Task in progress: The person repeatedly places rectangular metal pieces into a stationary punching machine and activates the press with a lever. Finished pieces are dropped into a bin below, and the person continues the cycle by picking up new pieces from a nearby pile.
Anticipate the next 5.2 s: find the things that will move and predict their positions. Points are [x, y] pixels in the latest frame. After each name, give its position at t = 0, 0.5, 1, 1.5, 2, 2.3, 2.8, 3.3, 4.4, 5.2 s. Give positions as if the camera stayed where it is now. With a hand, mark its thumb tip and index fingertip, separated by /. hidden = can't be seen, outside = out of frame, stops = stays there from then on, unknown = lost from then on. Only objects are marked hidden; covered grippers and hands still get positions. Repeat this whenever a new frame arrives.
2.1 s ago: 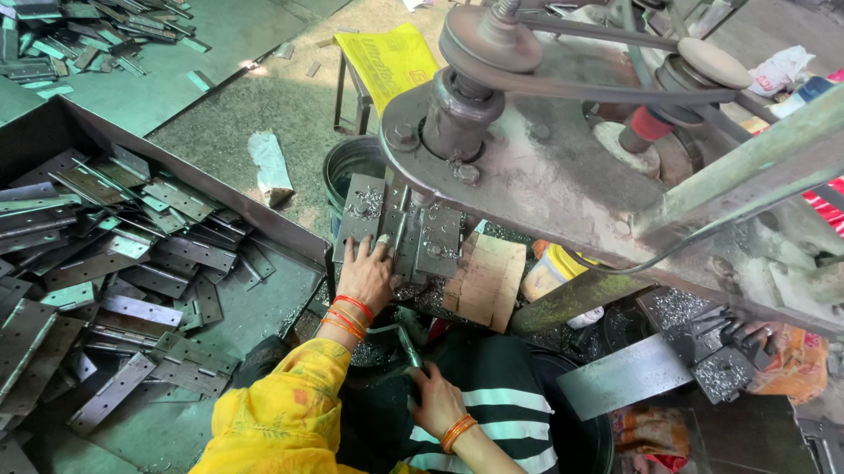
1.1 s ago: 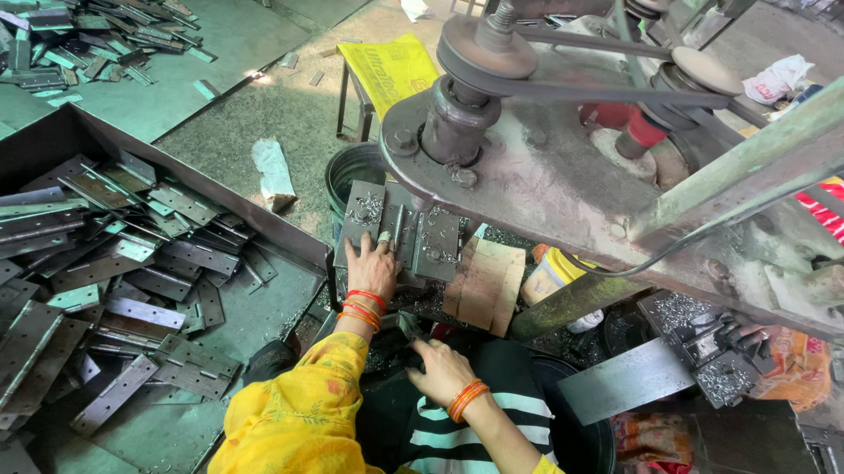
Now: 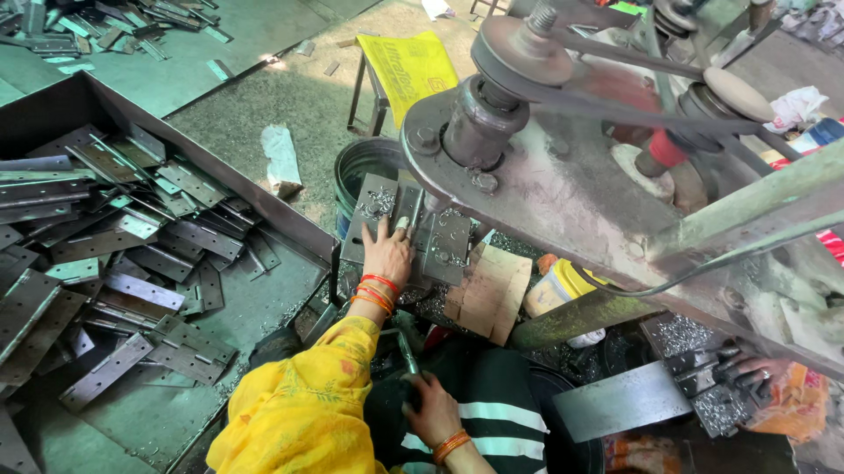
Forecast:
steel hinge with holes: [415, 219] [412, 212] [416, 206] [408, 219] [408, 215] [408, 217] [401, 260] [391, 264] [399, 252] [405, 242]
bent metal lever with black grip: [406, 353] [407, 325] [408, 344] [405, 336] [407, 333] [410, 328] stops
left hand: [411, 247]/[409, 228] [407, 245]/[400, 223] [411, 234]/[404, 212] [398, 266]/[394, 246] [408, 235]/[402, 210] [403, 245]/[397, 238] [401, 299]/[397, 264] [382, 283]/[387, 264] [403, 290]/[397, 246] [401, 276]/[402, 238]
right hand: [403, 405]/[404, 372] [411, 367]/[416, 341] [407, 399]/[406, 369] [407, 386]/[411, 356] [405, 386]/[409, 356] [405, 380]/[410, 350] [408, 375]/[413, 347] [403, 360]/[415, 334] [410, 311]/[412, 284] [409, 371]/[413, 341]

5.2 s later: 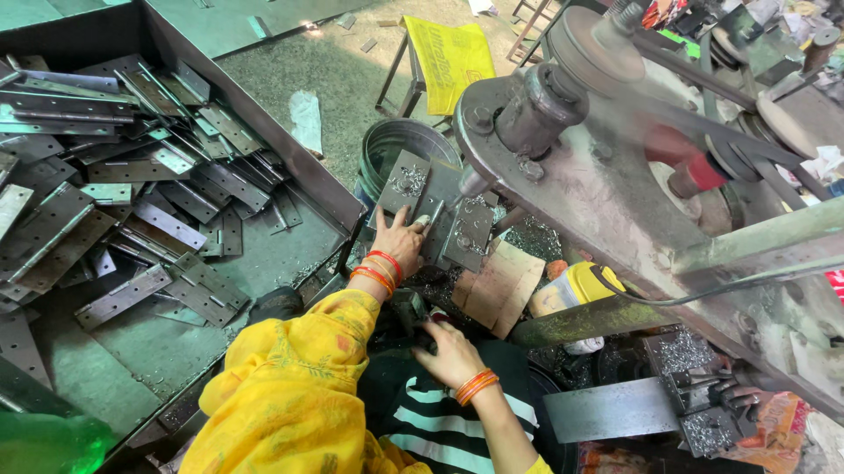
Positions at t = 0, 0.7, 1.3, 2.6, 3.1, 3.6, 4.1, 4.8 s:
steel hinge with holes: [429, 229] [435, 223] [439, 207] [446, 185] [450, 189] hidden hidden hidden
steel hinge with holes: [204, 290] [204, 290] [204, 290] [204, 290] [204, 290] [211, 290] [216, 291] [438, 210]
left hand: [420, 262]/[427, 225] [421, 249]/[424, 226] [426, 234]/[429, 213] [433, 224]/[429, 209] [431, 216]/[423, 188] [243, 289]/[203, 269] [232, 289]/[174, 296] [424, 286]/[427, 243]
right hand: [415, 353]/[422, 325] [418, 357]/[423, 330] [410, 376]/[413, 347] [423, 360]/[428, 333] [419, 370]/[426, 336] [431, 341]/[434, 322] [429, 344]/[432, 324] [417, 344]/[426, 322]

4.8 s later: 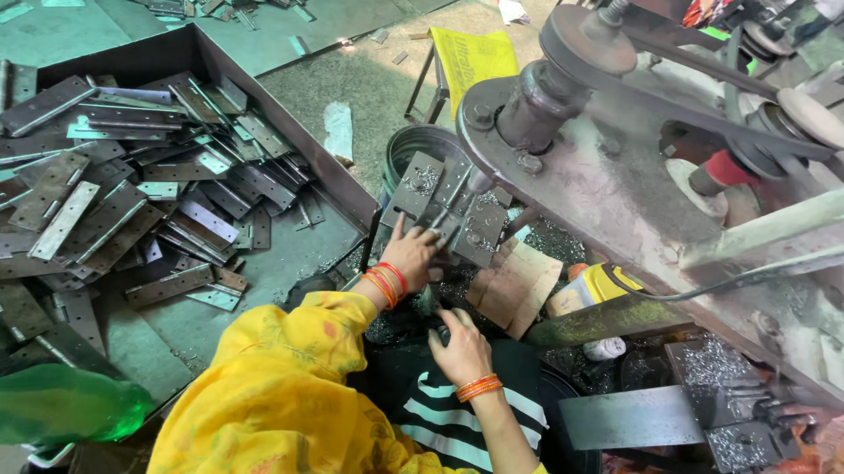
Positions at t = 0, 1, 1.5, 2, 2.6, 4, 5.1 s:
steel hinge with holes: [448, 201] [450, 197] [454, 192] [451, 189] [449, 202] [458, 184] [451, 200]
left hand: [439, 279]/[442, 238] [433, 253]/[438, 222] [436, 253]/[437, 227] [437, 239]/[436, 221] [437, 235]/[437, 221] [451, 219]/[445, 205] [441, 242]/[444, 220]
right hand: [430, 331]/[439, 311] [428, 356]/[435, 325] [420, 361]/[428, 334] [434, 336]/[440, 315] [423, 364]/[428, 338] [421, 361]/[426, 334] [431, 343]/[440, 316]

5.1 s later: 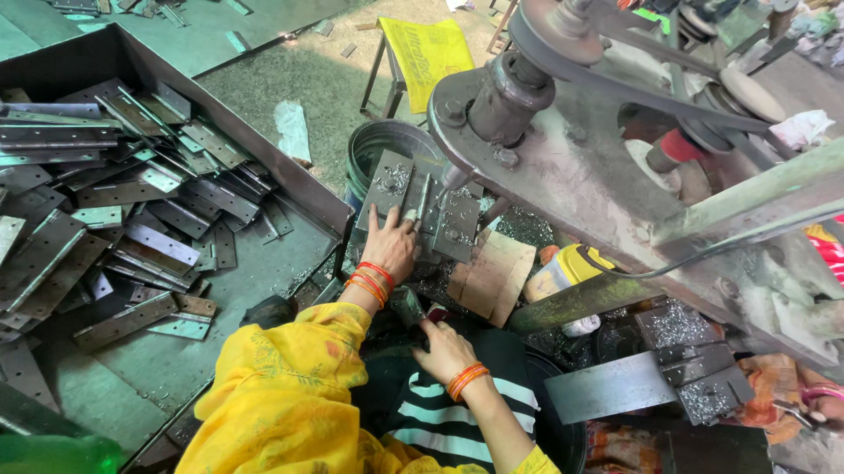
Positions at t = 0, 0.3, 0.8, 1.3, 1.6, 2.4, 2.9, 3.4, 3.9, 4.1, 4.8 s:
steel hinge with holes: [422, 204] [424, 205] [411, 236] [406, 229] [457, 235] [419, 224] [420, 221] [421, 220] [422, 211] [422, 204] [424, 192]
left hand: [415, 246]/[416, 223] [425, 237]/[414, 225] [393, 272]/[394, 255] [396, 242]/[399, 225] [422, 221]/[420, 205] [408, 254]/[409, 236] [407, 254]/[412, 228] [411, 250]/[414, 223] [411, 238]/[413, 217] [414, 232]/[414, 213] [419, 222]/[419, 209]
right hand: [414, 352]/[421, 323] [413, 351]/[421, 323] [408, 354]/[416, 327] [434, 298]/[445, 275] [466, 255]/[471, 251] [421, 334]/[430, 303] [411, 361]/[416, 328] [407, 367]/[410, 338] [417, 341]/[422, 317] [413, 354]/[419, 331] [414, 339]/[421, 319]

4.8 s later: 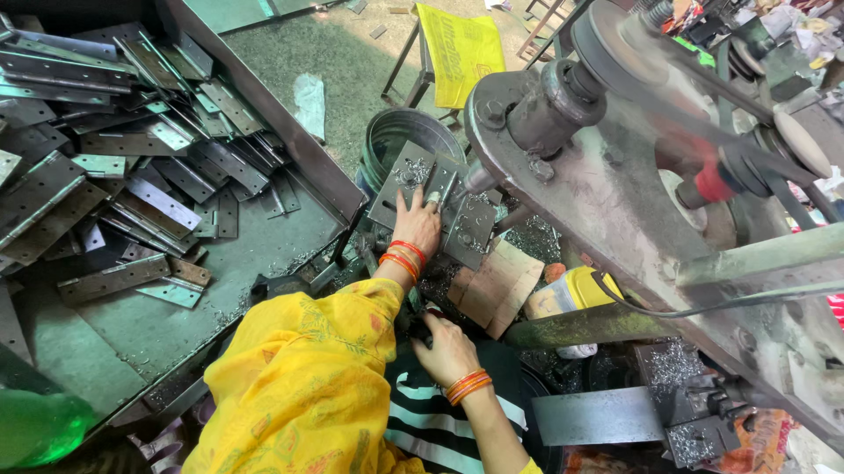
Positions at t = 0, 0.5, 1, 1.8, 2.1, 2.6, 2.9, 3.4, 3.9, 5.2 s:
steel hinge with holes: [443, 191] [447, 192] [452, 179] [453, 179] [455, 175] hidden hidden hidden hidden hidden
steel hinge with holes: [113, 280] [113, 280] [113, 280] [113, 280] [113, 280] [113, 280] [113, 280] [139, 292] [124, 340] [222, 226]
rusty steel hinge with holes: [173, 282] [173, 282] [173, 282] [173, 282] [173, 282] [173, 282] [191, 295] [193, 301] stops
bent metal lever with black grip: [417, 302] [414, 319] [417, 306] [413, 323] [411, 319] [403, 300] stops
left hand: [434, 221]/[435, 208] [435, 234]/[433, 216] [437, 220]/[432, 206] [442, 220]/[436, 206] [439, 217]/[438, 191] [287, 248]/[281, 228] [210, 295]/[227, 271] [229, 295]/[238, 282] [191, 313]/[194, 285] [242, 235]/[205, 200]
right hand: [415, 341]/[424, 321] [404, 369]/[410, 340] [412, 354]/[422, 330] [404, 370]/[409, 343] [405, 371]/[409, 344] [426, 339]/[433, 317] [425, 340]/[431, 320] [424, 343]/[430, 321] [423, 342]/[430, 322] [412, 345]/[419, 327]

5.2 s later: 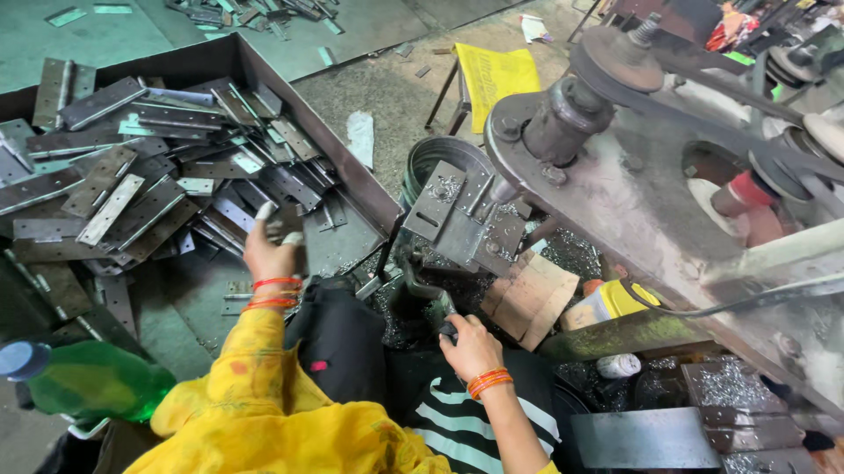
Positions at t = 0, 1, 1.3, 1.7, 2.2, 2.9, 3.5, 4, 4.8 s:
steel hinge with holes: [283, 226] [473, 202] [472, 191] [476, 196] [469, 212] [471, 196] [472, 192] [477, 190] [460, 226]
bent metal lever with black grip: [434, 296] [448, 302] [439, 319] [446, 307] [443, 328] [439, 324] [447, 304] [440, 323] [443, 305]
left hand: [298, 237]/[270, 208] [447, 259]/[467, 238] [450, 256]/[468, 235] [450, 252]/[450, 241] [458, 240]/[457, 230] [464, 233]/[462, 227] [468, 230]/[459, 221] [468, 224]/[465, 210] [438, 276]/[437, 264]
right hand: [441, 336]/[447, 321] [444, 344]/[454, 322] [429, 367]/[437, 338] [444, 352]/[451, 326] [431, 370]/[436, 343] [429, 369]/[435, 341] [448, 338]/[455, 321] [432, 369]/[435, 342] [439, 347]/[447, 321]

